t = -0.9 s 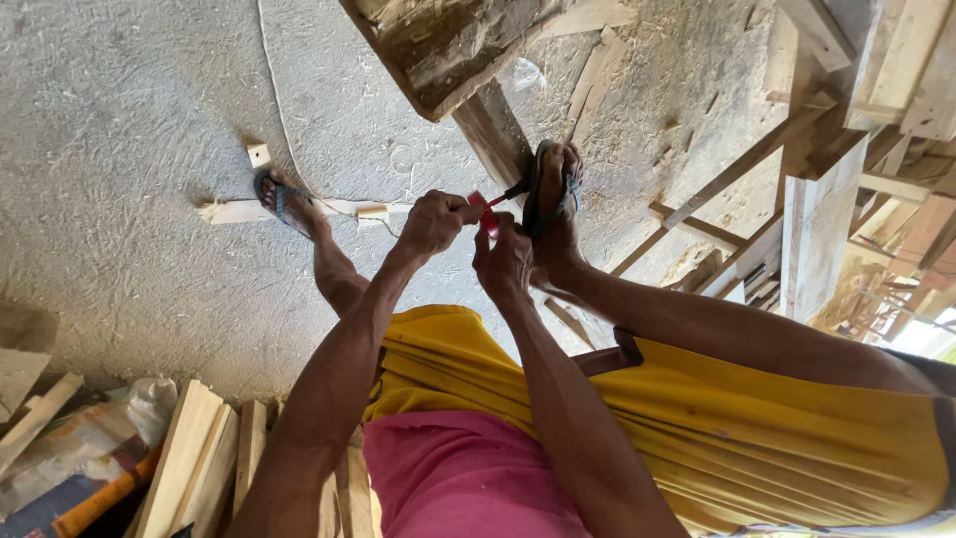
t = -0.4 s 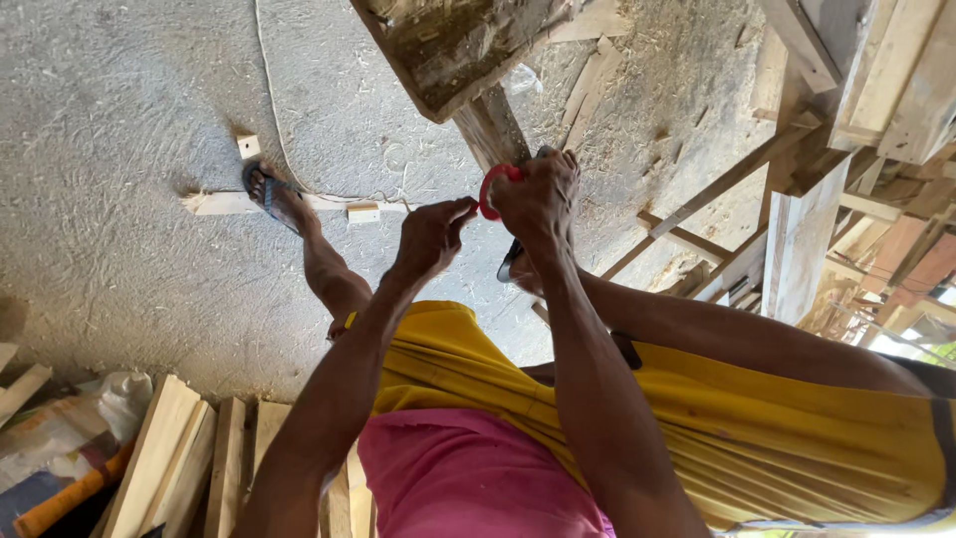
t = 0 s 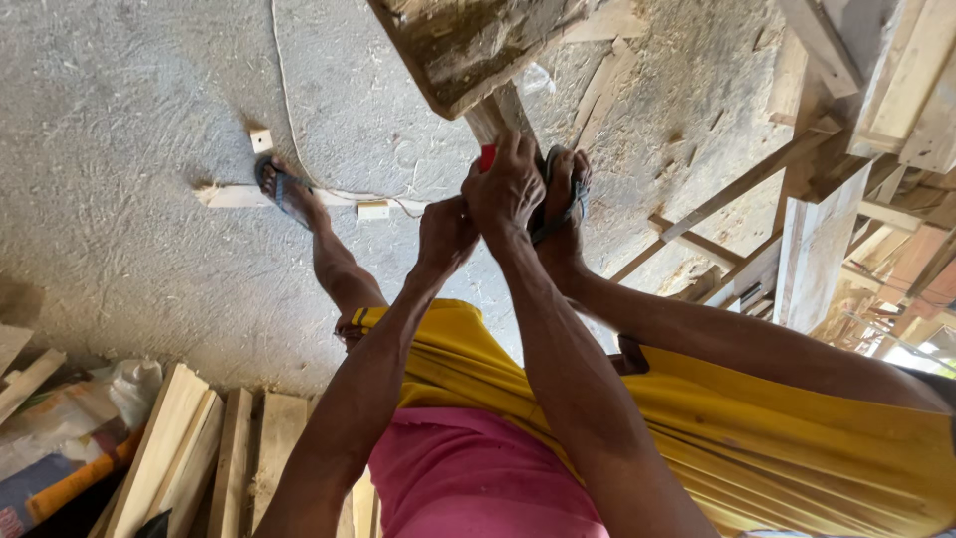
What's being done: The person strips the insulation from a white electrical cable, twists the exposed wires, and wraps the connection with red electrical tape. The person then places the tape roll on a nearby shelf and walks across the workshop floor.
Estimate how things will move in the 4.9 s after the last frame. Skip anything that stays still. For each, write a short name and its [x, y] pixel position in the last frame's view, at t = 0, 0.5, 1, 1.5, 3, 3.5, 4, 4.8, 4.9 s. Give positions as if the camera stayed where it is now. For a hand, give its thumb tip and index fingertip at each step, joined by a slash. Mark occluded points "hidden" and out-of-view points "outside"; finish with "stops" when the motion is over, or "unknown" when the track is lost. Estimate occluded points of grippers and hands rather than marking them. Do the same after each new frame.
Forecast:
red electrical tape roll: [487, 157] [490, 180] [519, 215] [503, 148] [484, 173] [479, 169] [479, 174] [465, 147] [452, 156]
white cable with black plug: [417, 209] [508, 198] [492, 207] [474, 207] [499, 205] [491, 206] [490, 208] [488, 193] [488, 203]
large knife with tubular handle: hidden hidden hidden hidden hidden [551, 213] [539, 208] [547, 203] [596, 145]
left hand: [481, 213]/[478, 212] [489, 199]/[485, 216] [485, 216]/[490, 212] [494, 206]/[493, 206] [497, 180]/[500, 189] [489, 176]/[498, 190] [487, 177]/[497, 183] [467, 158]/[474, 151] [471, 165]/[477, 160]
right hand: [486, 166]/[503, 143] [478, 214]/[490, 206] [512, 202]/[530, 199] [492, 141]/[509, 158] unknown

